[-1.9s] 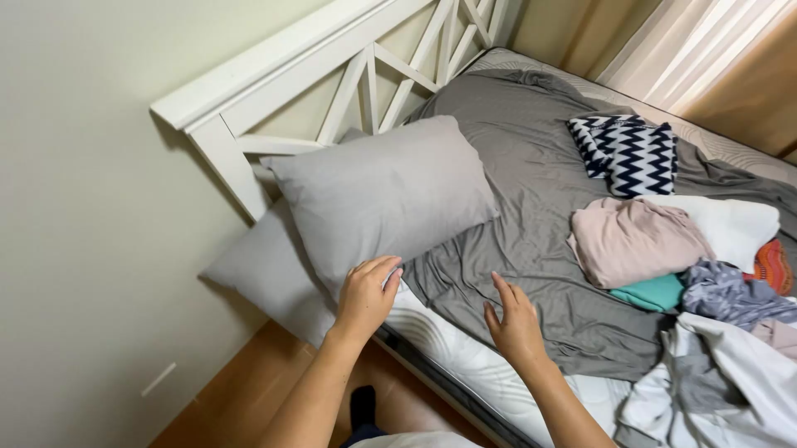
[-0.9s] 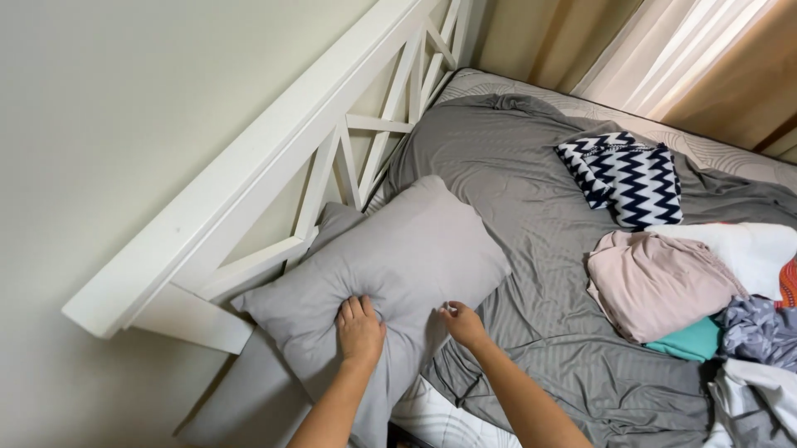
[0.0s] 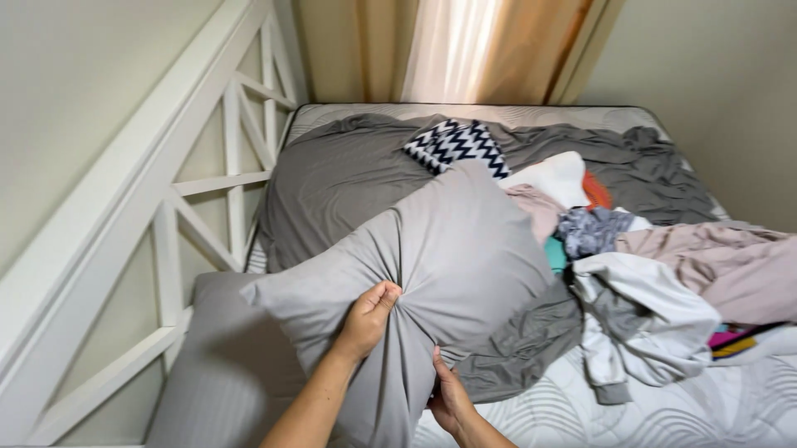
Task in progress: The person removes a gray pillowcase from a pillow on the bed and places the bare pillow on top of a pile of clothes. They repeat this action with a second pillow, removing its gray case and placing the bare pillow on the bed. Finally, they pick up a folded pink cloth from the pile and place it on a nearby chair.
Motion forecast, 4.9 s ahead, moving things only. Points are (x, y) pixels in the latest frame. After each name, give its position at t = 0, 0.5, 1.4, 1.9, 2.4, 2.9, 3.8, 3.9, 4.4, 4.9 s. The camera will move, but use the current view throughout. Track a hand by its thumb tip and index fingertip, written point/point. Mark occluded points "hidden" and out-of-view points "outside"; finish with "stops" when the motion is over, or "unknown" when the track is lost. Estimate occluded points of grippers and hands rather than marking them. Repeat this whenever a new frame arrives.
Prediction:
gray pillowcase: (411, 280) (495, 321) (517, 303) (511, 302) (514, 299) (517, 289) (496, 292) (511, 287) (585, 268) (550, 307)
large cream pillow: hidden hidden hidden hidden hidden hidden (576, 297) (583, 288) (616, 246) (570, 259)
left hand: (395, 289)/(400, 301) (444, 306)/(441, 293) (557, 319)/(555, 316) (623, 335)/(619, 337) (579, 336)/(578, 338) (577, 310)/(586, 298) (560, 287)/(575, 281) (551, 293)/(563, 289) (641, 290)/(645, 261) (528, 253)/(541, 247)
right hand: (437, 348)/(446, 362) (526, 364)/(523, 363) (623, 328)/(619, 328) (597, 351)/(594, 351) (623, 325)/(615, 323) (576, 310)/(579, 306) (592, 312)/(591, 305) (612, 295)/(604, 277) (644, 260)/(630, 244) (632, 267)/(621, 263)

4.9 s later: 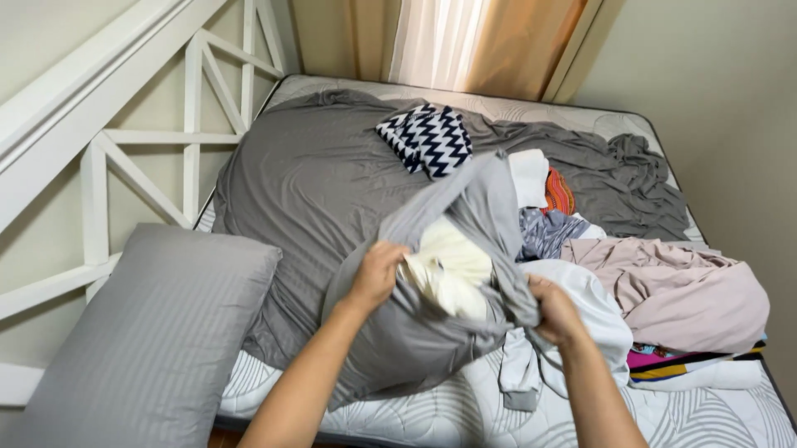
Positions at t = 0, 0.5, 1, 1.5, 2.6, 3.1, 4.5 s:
gray pillowcase: (405, 317) (412, 285) (423, 282) (414, 282) (463, 305) (430, 337) (428, 305)
large cream pillow: (448, 271) (496, 308) (507, 306) (507, 299) (569, 360) (553, 318) (533, 272)
left hand: (397, 258)/(411, 254) (473, 296)/(471, 293) (502, 328)/(492, 320) (509, 342)/(500, 322) (562, 254)/(551, 257) (463, 243)/(466, 241) (517, 363)/(520, 363)
right hand: (519, 289)/(510, 283) (509, 253)/(514, 248) (538, 210)/(543, 220) (514, 263)/(522, 258) (563, 291)/(556, 295) (619, 265)/(598, 265) (584, 305)/(584, 310)

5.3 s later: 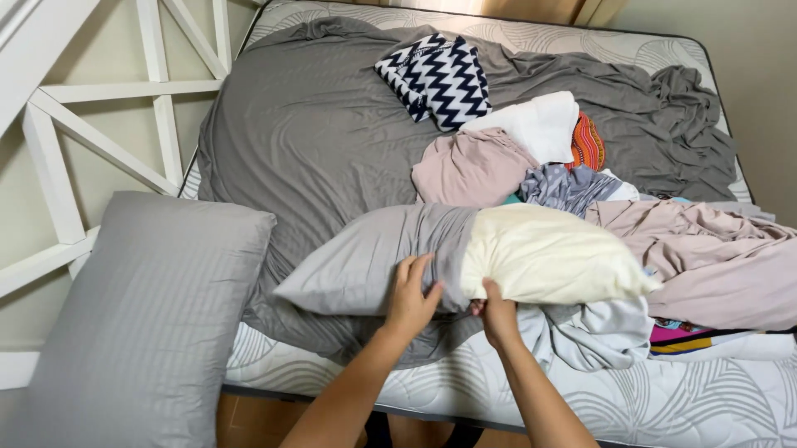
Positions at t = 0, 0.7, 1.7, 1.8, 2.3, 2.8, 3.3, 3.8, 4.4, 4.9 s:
gray pillowcase: (380, 259) (387, 288) (415, 250) (409, 261) (367, 287) (360, 288) (365, 277) (393, 267) (300, 198) (301, 230)
large cream pillow: (542, 255) (565, 315) (540, 272) (535, 268) (510, 276) (512, 293) (514, 290) (541, 305) (561, 246) (537, 239)
left hand: (440, 283)/(442, 262) (426, 262)/(430, 246) (456, 292)/(467, 285) (450, 290)/(464, 283) (369, 299)/(376, 303) (380, 258)/(378, 257) (416, 252)/(400, 239) (376, 210)/(374, 215) (307, 144)/(302, 142) (276, 185)/(274, 194)
right hand: (487, 278)/(482, 291) (549, 267)/(536, 285) (527, 303)/(517, 328) (540, 290)/(537, 317) (549, 306)/(554, 333) (433, 243)/(429, 235) (426, 260)/(444, 249) (563, 277)/(567, 264) (603, 191)/(604, 189) (419, 267)/(424, 240)

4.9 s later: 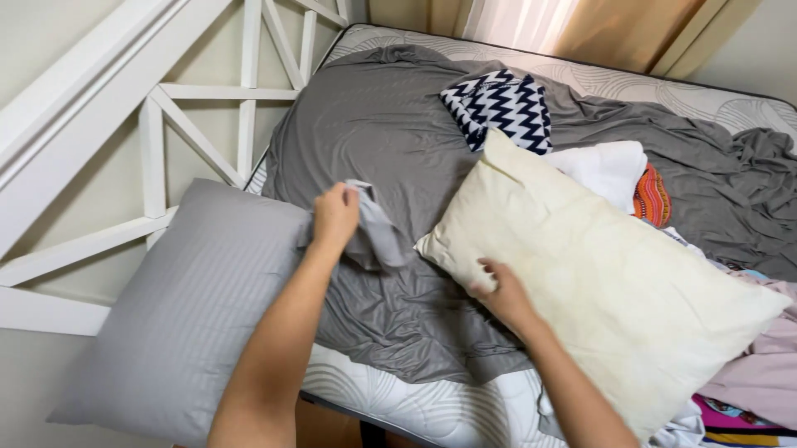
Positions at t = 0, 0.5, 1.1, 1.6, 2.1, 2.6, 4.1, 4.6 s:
gray pillowcase: (367, 230) (393, 270) (401, 213) (388, 195) stops
large cream pillow: (598, 280) (589, 282) (589, 282) (599, 274) (611, 265) (603, 260) (629, 261) (629, 261)
left hand: (353, 186)/(349, 194) (372, 309)/(381, 266) (392, 186)/(362, 149) (538, 263)/(523, 280) (543, 263)/(543, 270) (593, 253)/(596, 264) (499, 348)/(503, 348) (311, 388)/(312, 383)
right hand: (472, 286)/(480, 260) (399, 328)/(398, 325) (556, 363)/(545, 360) (644, 358)/(601, 370) (637, 328)/(585, 346) (674, 323)/(668, 336) (543, 372)/(531, 352) (368, 382)/(363, 372)

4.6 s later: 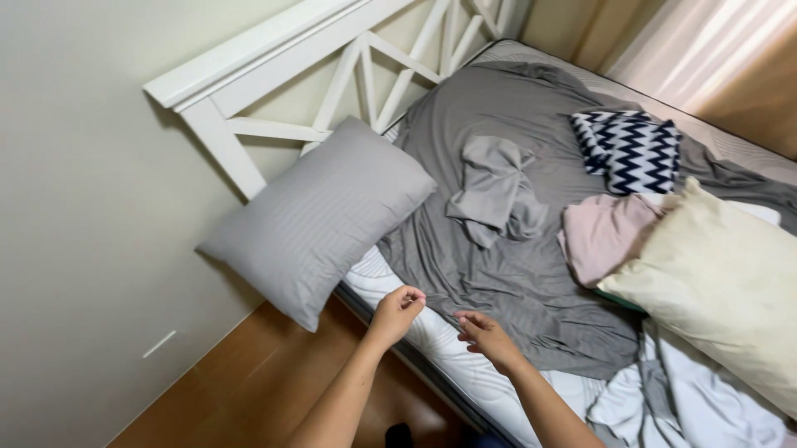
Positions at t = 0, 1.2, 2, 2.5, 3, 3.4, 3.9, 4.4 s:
gray striped pillowcase: (321, 218) (311, 186) (493, 258) (501, 299) (509, 269) (528, 278) (567, 282) (577, 291)
cream pillow with blue tag: hidden hidden hidden hidden hidden hidden (602, 318) (612, 340)
left hand: (423, 298)/(422, 296) (319, 270)/(321, 252) (331, 263)/(359, 248) (431, 224)/(430, 216) (484, 300)/(491, 288) (558, 330)/(555, 317) (592, 302)/(591, 304) (596, 298)/(603, 308)
right hand: (461, 318)/(455, 312) (360, 241)/(356, 257) (526, 287)/(516, 296) (570, 252)/(551, 255) (580, 375)/(582, 375) (615, 352)/(634, 359) (620, 354)/(606, 336) (651, 340)/(656, 327)

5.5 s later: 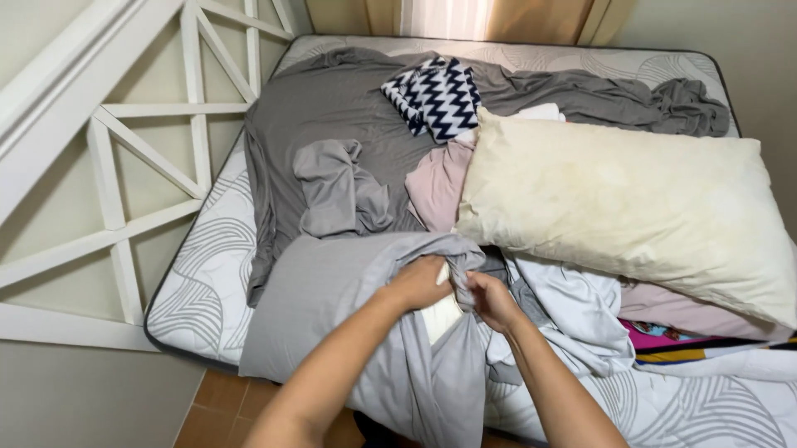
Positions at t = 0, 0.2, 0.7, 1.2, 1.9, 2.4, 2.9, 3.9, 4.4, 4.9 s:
gray striped pillowcase: (361, 324) (361, 333) (316, 328) (262, 317) (312, 311) (339, 316) (351, 307) (335, 294) (333, 301) (313, 331)
cream pillow with blue tag: (440, 311) (439, 310) (373, 259) (317, 253) (443, 303) (459, 317) (462, 283) (460, 265) (473, 341) (452, 339)
left hand: (452, 280)/(445, 259) (435, 284)/(443, 279) (340, 216)/(344, 204) (280, 174)/(276, 163) (398, 271)/(402, 256) (421, 251)/(422, 251) (378, 249)/(375, 250) (403, 334)/(410, 317) (357, 327)/(351, 330) (393, 317)/(376, 294)
right hand: (467, 283)/(455, 275) (464, 254)/(458, 254) (409, 310)/(420, 279) (363, 392)/(340, 384) (416, 251)/(456, 258) (459, 277)/(461, 271) (481, 244)/(481, 247) (504, 285)/(494, 276) (509, 303)/(514, 304) (411, 317)/(416, 306)

